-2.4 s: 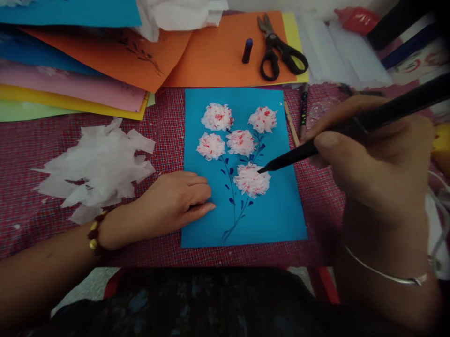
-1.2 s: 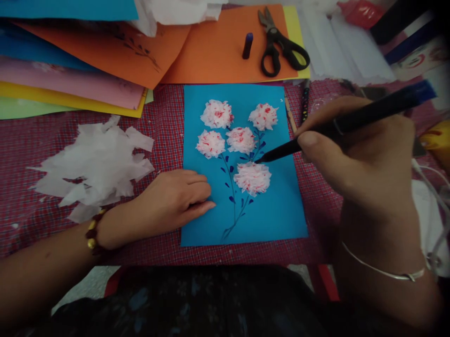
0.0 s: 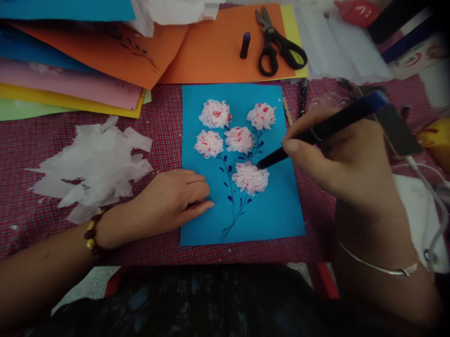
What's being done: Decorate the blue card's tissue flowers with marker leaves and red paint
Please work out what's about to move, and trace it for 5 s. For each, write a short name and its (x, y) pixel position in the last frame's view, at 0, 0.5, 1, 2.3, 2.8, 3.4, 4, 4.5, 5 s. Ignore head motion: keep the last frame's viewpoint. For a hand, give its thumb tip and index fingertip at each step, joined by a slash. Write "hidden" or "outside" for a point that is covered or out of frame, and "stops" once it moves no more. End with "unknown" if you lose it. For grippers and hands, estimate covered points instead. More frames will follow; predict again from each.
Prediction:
black marker with blue end: (321, 131) (323, 131) (317, 131) (358, 111) (324, 116) (305, 113) (333, 102) (324, 129) (283, 133)
blue card with five tissue flowers: (238, 161) (238, 161) (238, 161) (238, 161) (238, 161) (238, 161) (257, 171) (227, 150) (227, 149)
left hand: (211, 202)/(193, 208) (212, 202)/(193, 207) (212, 202)/(192, 207) (212, 202)/(192, 208) (211, 196)/(192, 202) (175, 155)/(163, 143) (202, 182)/(199, 190) (184, 134)/(172, 140) (184, 139)/(179, 143)
right hand: (285, 144)/(290, 145) (281, 143)/(287, 143) (279, 144)/(283, 144) (354, 99)/(335, 113) (330, 96)/(318, 119) (308, 98)/(315, 107) (346, 81)/(337, 113) (328, 109)/(323, 121) (271, 122)/(283, 130)

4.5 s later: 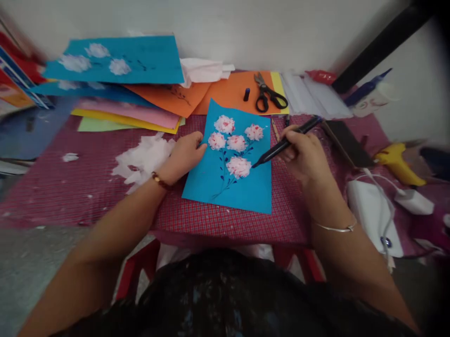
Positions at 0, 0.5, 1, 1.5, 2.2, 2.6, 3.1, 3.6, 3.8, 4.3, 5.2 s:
black marker with blue end: (287, 142) (269, 146) (276, 145) (272, 144) (283, 142) (280, 143) (296, 137) (274, 150) (284, 145) (278, 146) (281, 151)
blue card with five tissue flowers: (233, 157) (233, 157) (233, 158) (231, 160) (231, 168) stops
left hand: (204, 146)/(198, 148) (204, 149)/(201, 151) (203, 149)/(198, 151) (205, 149)/(198, 151) (199, 155)/(191, 159) (199, 156)/(191, 159) (200, 153)/(192, 161) (198, 156)/(191, 163) (198, 157)/(191, 163) (196, 155)/(194, 163) (197, 153)/(192, 159)
right hand: (285, 132)/(287, 139) (261, 139)/(269, 145) (269, 135)/(277, 143) (265, 136)/(272, 142) (265, 142)/(273, 143) (267, 142)/(272, 144) (282, 135)/(286, 137) (263, 149)/(270, 148) (268, 146)/(275, 145) (266, 148)/(273, 146) (268, 152)/(272, 153)

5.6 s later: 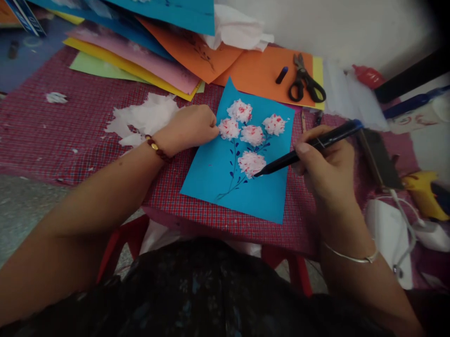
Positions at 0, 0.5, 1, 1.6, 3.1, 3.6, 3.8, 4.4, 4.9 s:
black marker with blue end: (308, 149) (300, 153) (316, 148) (313, 146) (339, 141) (332, 143) (324, 144) (324, 145) (313, 146)
right hand: (291, 146)/(295, 148) (281, 153)/(284, 154) (295, 150)/(300, 149) (296, 146)/(301, 146) (316, 139)/(319, 140) (310, 140)/(315, 139) (305, 141)/(309, 141) (304, 142)/(306, 143) (296, 145)/(300, 144)

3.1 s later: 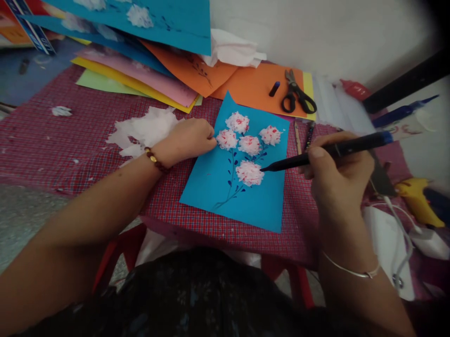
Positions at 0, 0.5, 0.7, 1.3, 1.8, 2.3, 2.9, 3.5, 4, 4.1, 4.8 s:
black marker with blue end: (328, 153) (321, 154) (314, 154) (313, 156) (304, 156) (318, 158) (308, 158) (320, 153) (320, 151) (311, 154) (321, 154)
right hand: (306, 150)/(309, 151) (301, 151)/(306, 150) (297, 152)/(301, 152) (295, 153)/(297, 153) (288, 155)/(292, 154) (299, 160)/(300, 156) (293, 159)/(296, 158) (302, 155)/(305, 152) (302, 154)/(304, 152) (298, 156)/(300, 154) (301, 157)/(304, 154)

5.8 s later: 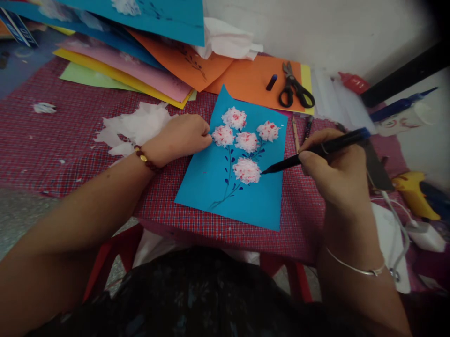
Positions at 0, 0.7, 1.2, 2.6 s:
black marker with blue end: (315, 153) (306, 157) (358, 136) (337, 133)
blue card with five tissue flowers: (240, 159) (239, 159) (248, 142) (251, 161)
left hand: (206, 138)/(198, 145) (205, 137)/(197, 144) (210, 113)/(199, 120) (213, 142)/(216, 128)
right hand: (297, 155)/(301, 154) (290, 160)/(292, 157) (371, 123)/(365, 132) (342, 137)/(341, 132)

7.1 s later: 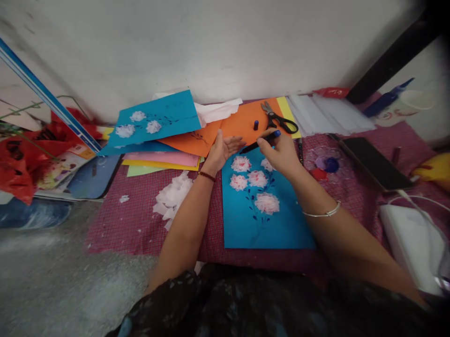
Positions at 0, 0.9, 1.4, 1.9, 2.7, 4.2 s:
black marker with blue end: (260, 142) (257, 146) (256, 147) (247, 155) (248, 158) (264, 142)
left hand: (218, 131)/(241, 141) (224, 138)/(230, 152) (220, 156)/(225, 165) (227, 157)/(229, 167) (229, 162)/(229, 172) (229, 165)/(225, 174)
right hand: (257, 141)/(258, 142) (253, 142)/(255, 144) (251, 145)/(252, 147) (241, 152)/(244, 153) (242, 154)/(247, 157) (258, 137)/(262, 142)

